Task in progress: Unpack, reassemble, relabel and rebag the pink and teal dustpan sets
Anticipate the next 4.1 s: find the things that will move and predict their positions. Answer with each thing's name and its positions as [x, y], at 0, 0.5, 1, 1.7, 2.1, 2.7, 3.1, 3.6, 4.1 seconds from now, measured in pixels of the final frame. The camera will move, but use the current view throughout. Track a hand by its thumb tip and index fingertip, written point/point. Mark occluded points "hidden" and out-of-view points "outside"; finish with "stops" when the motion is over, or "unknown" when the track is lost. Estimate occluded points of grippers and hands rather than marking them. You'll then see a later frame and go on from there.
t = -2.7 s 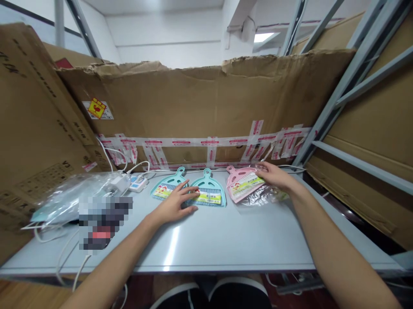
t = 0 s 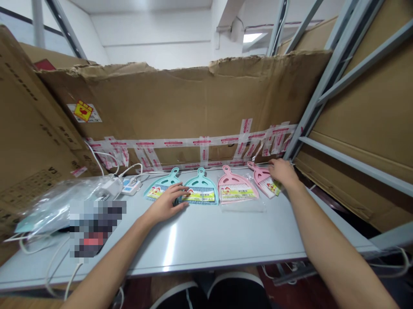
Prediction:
left hand: [188, 203]/[191, 195] [184, 197]/[188, 191] [183, 194]/[187, 191] [183, 194]/[186, 191] [174, 187]/[177, 183] [130, 181]/[115, 175] [119, 183]/[99, 188] [123, 187]/[110, 192] [121, 186]/[103, 187]
right hand: [268, 166]/[267, 164] [267, 170]/[268, 169] [264, 191]/[275, 188] [264, 189]/[272, 187] [260, 178]/[268, 182] [265, 169]/[269, 172] stops

